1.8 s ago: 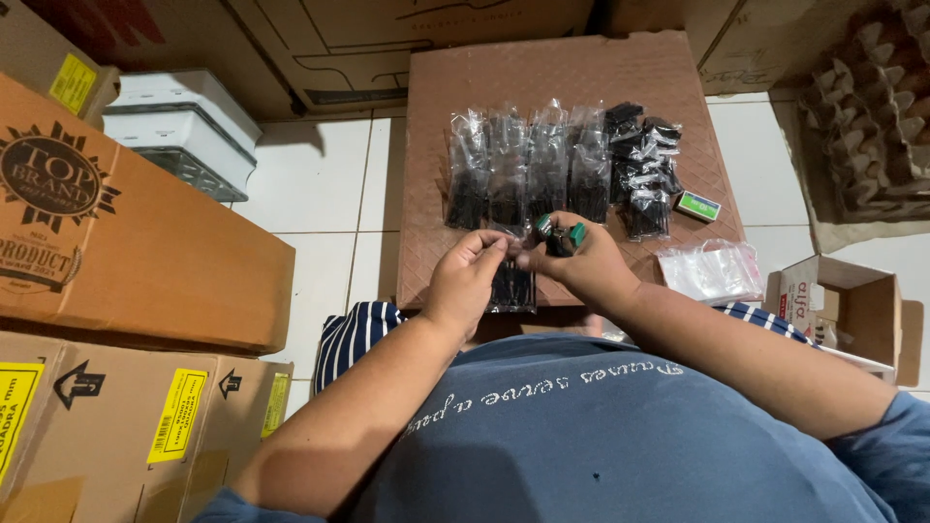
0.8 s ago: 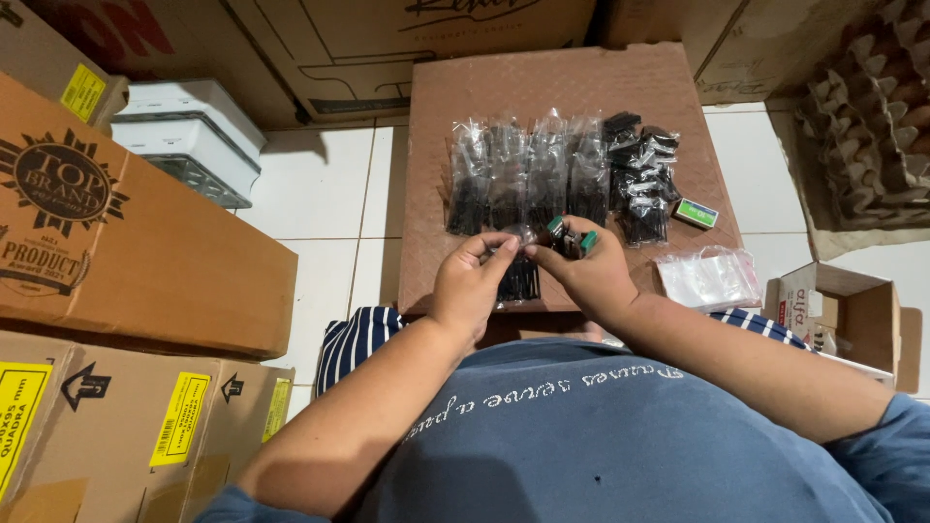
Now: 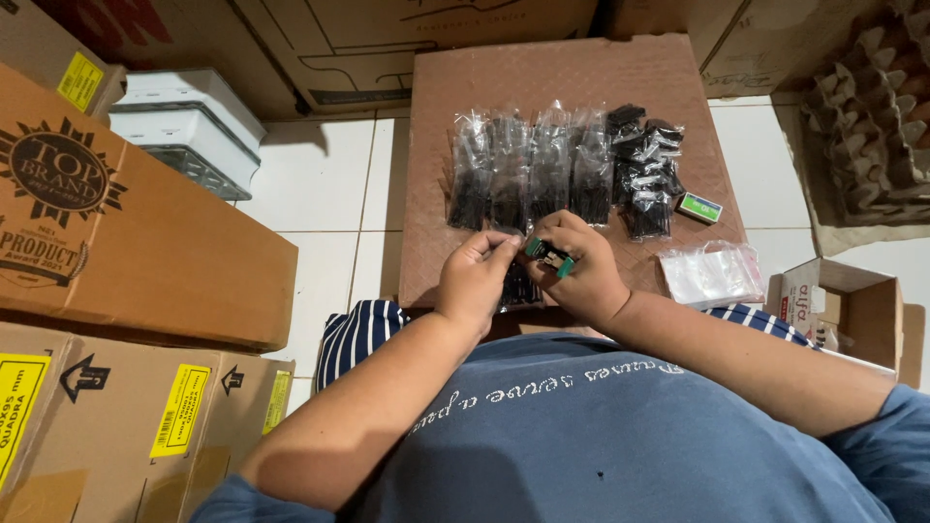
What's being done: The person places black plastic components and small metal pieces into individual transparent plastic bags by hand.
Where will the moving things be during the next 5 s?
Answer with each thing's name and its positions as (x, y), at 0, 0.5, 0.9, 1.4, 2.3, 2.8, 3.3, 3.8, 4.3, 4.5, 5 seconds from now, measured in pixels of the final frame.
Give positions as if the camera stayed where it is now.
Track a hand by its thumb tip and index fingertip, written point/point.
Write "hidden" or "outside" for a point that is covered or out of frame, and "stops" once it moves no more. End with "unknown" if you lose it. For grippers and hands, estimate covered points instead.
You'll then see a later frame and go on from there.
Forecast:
small green stapler: (549, 256) (548, 253) (562, 234) (567, 225) (566, 244) (562, 237) (556, 248) (564, 239) (566, 237) (559, 243) (556, 237)
left hand: (513, 238)/(517, 236) (520, 238)/(519, 239) (518, 245)/(519, 230) (524, 253)/(531, 244) (517, 258)/(521, 245) (516, 254)/(521, 235) (516, 257)/(520, 241) (499, 251)/(518, 245) (514, 242)/(519, 244) (517, 249)/(518, 249) (519, 256)/(517, 250)

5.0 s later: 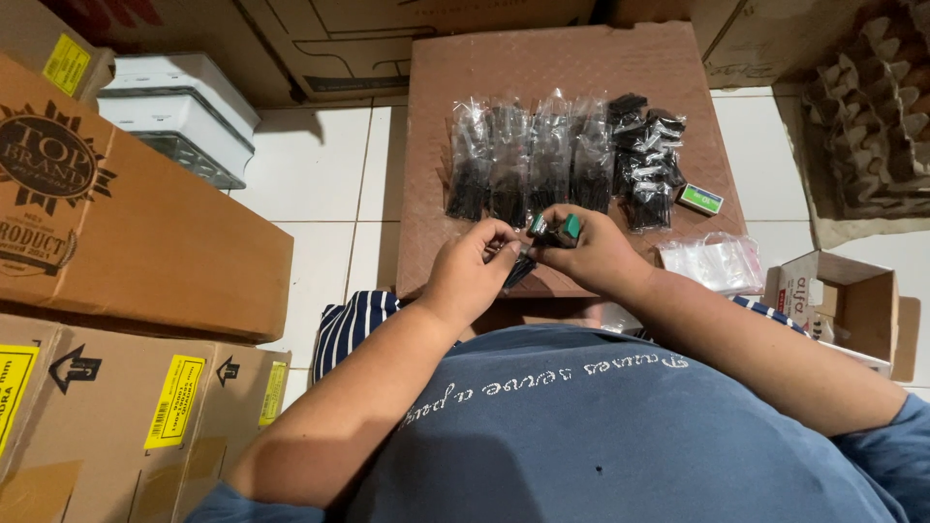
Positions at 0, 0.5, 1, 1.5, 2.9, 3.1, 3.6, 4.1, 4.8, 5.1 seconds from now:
small green stapler: (555, 228) (544, 257) (543, 263) (543, 265) (552, 245) (544, 258) (609, 181) (706, 120) (567, 160) (535, 181)
clear bag of black parts: (520, 266) (507, 257) (508, 261) (512, 265) (521, 268) (523, 272) (566, 203) (648, 124) stops
left hand: (518, 247)/(517, 240) (516, 249)/(515, 240) (521, 259)/(519, 248) (540, 288)/(532, 239) (523, 283)/(524, 247) (532, 294)/(527, 253) (515, 277)/(516, 247) (516, 284)/(519, 260) stops
right hand: (530, 256)/(531, 235) (542, 283)/(537, 236) (542, 285)/(542, 251) (548, 279)/(545, 250) (538, 291)/(549, 247) (533, 303)/(545, 280) (588, 227)/(595, 214) (675, 137)/(694, 132) (558, 189)/(563, 168) (527, 196)/(532, 176)

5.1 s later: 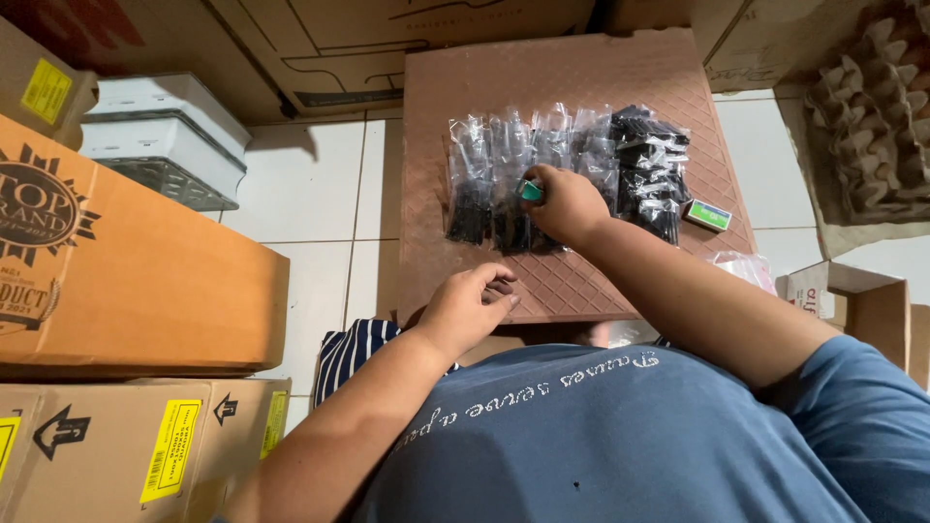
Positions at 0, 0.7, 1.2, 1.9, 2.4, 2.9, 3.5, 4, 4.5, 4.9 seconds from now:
small green stapler: (530, 190) (534, 208) (559, 218) (552, 231) (547, 233) (549, 236) (541, 242) (537, 254) stops
clear bag of black parts: (517, 215) (503, 228) (507, 269) (510, 278) (513, 278) (507, 273) (510, 276) (505, 280) stops
left hand: (513, 300)/(513, 277) (500, 276)/(478, 230) (492, 249)/(501, 234) (486, 248)/(500, 255) (493, 246)/(508, 255) (500, 249)/(506, 248) (507, 253)/(510, 247) (499, 249)/(506, 251) (494, 243)/(501, 249) (503, 246)/(508, 260)
right hand: (523, 206)/(527, 184) (522, 232)/(528, 218) (524, 250)/(530, 231) (523, 244)/(533, 233) (523, 247)/(530, 239) (517, 248)/(525, 238) (522, 243)/(527, 243) (511, 261)/(519, 253) (514, 262)/(517, 252) (523, 265)/(518, 255)

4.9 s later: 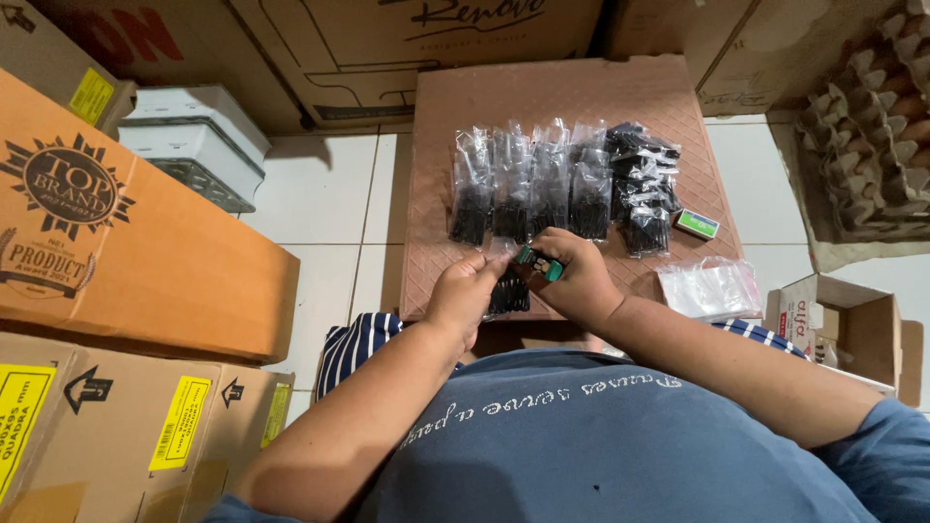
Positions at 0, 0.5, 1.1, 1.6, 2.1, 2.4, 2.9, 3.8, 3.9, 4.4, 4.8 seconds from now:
small green stapler: (539, 263) (543, 257) (555, 238) (558, 235) (557, 241) (556, 247) (554, 242) (548, 245) (549, 246) (549, 251) (555, 243)
clear bag of black parts: (507, 285) (510, 284) (522, 279) (526, 277) (518, 292) (513, 297) (515, 292) (514, 294) (512, 294) (508, 293) (514, 282)
left hand: (509, 251)/(513, 264) (507, 253)/(514, 260) (514, 261)/(514, 241) (523, 260)/(524, 255) (517, 261)/(515, 251) stops
right hand: (527, 271)/(522, 262) (521, 272)/(524, 262) (526, 250)/(530, 251) (529, 247)/(536, 249) (521, 262)/(523, 251) (522, 269)/(525, 260) (519, 267)/(526, 253) (517, 261)/(521, 252) (515, 263)/(520, 255) (523, 272)/(526, 265) (520, 265)/(523, 252)

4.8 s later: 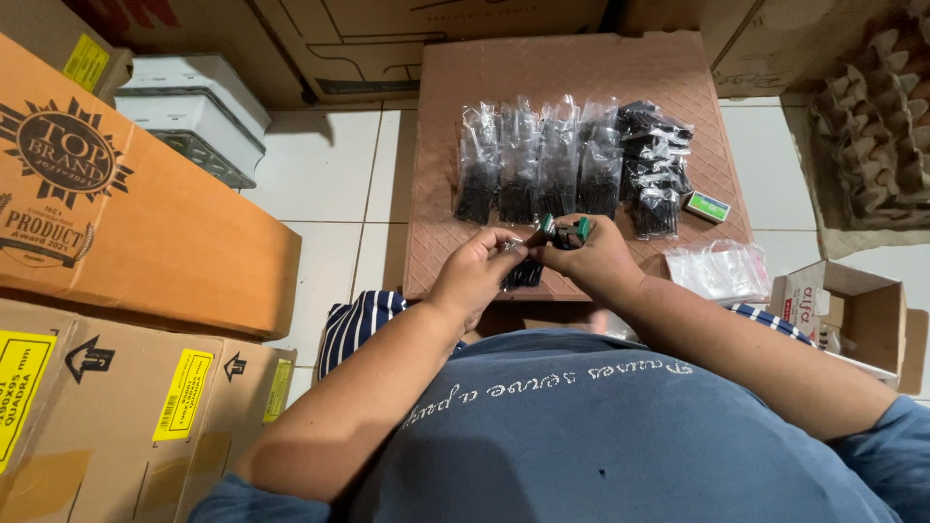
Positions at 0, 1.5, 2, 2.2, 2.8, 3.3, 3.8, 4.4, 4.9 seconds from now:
small green stapler: (564, 230) (542, 255) (544, 256) (546, 257) (545, 255) (564, 225) (553, 243) (677, 155) (666, 154)
clear bag of black parts: (520, 269) (508, 257) (513, 257) (519, 257) (518, 256) (520, 260) (539, 259) (664, 166) (666, 172)
left hand: (524, 253)/(519, 241) (519, 254)/(514, 241) (530, 274)/(529, 240) (531, 276)/(529, 241) (536, 276)/(533, 240) (521, 267)/(522, 245) (530, 273)/(534, 248) (517, 271)/(522, 257) (518, 272)/(521, 260)
right hand: (527, 252)/(531, 238) (544, 271)/(546, 246) (544, 269)/(546, 247) (543, 271)/(547, 249) (545, 273)/(548, 247) (542, 265)/(552, 220) (540, 278)/(549, 259) (653, 186)/(673, 173) (658, 171)/(669, 161)

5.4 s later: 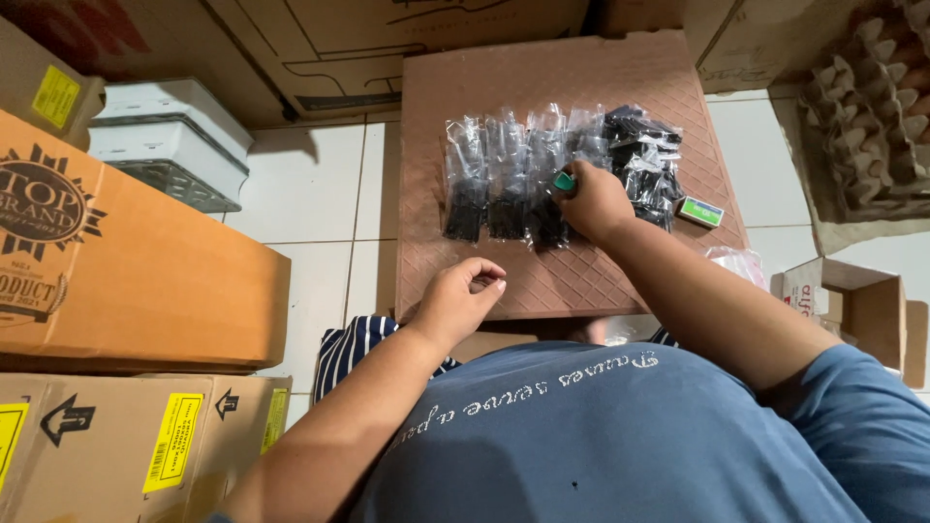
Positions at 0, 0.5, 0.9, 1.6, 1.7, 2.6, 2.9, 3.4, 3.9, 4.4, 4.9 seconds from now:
small green stapler: (564, 180) (575, 189) (590, 191) (563, 228) (561, 232) (553, 242) (542, 255) (553, 241) (557, 236) (556, 242) (550, 251)
clear bag of black parts: (546, 200) (547, 208) (555, 209) (512, 287) (510, 286) (512, 298) (511, 302) (512, 300) (521, 302) (519, 302) (514, 310)
left hand: (501, 286)/(503, 274) (501, 289)/(504, 277) (504, 287)/(506, 274) (516, 263)/(521, 240) (524, 266)/(524, 248) (504, 262)/(509, 256) (508, 260)/(514, 254) (507, 261)/(516, 250) (521, 265)/(520, 255) (519, 270)/(515, 250) (509, 273)/(508, 260)
right hand: (554, 201)/(560, 179) (557, 210)/(567, 201) (565, 210)/(569, 193) (525, 256)/(533, 245) (525, 260)/(533, 249) (519, 256)/(525, 248) (515, 270)/(516, 259) (525, 260)/(522, 248) (529, 259)/(530, 253) (521, 264)/(534, 265) (520, 275)/(523, 262)

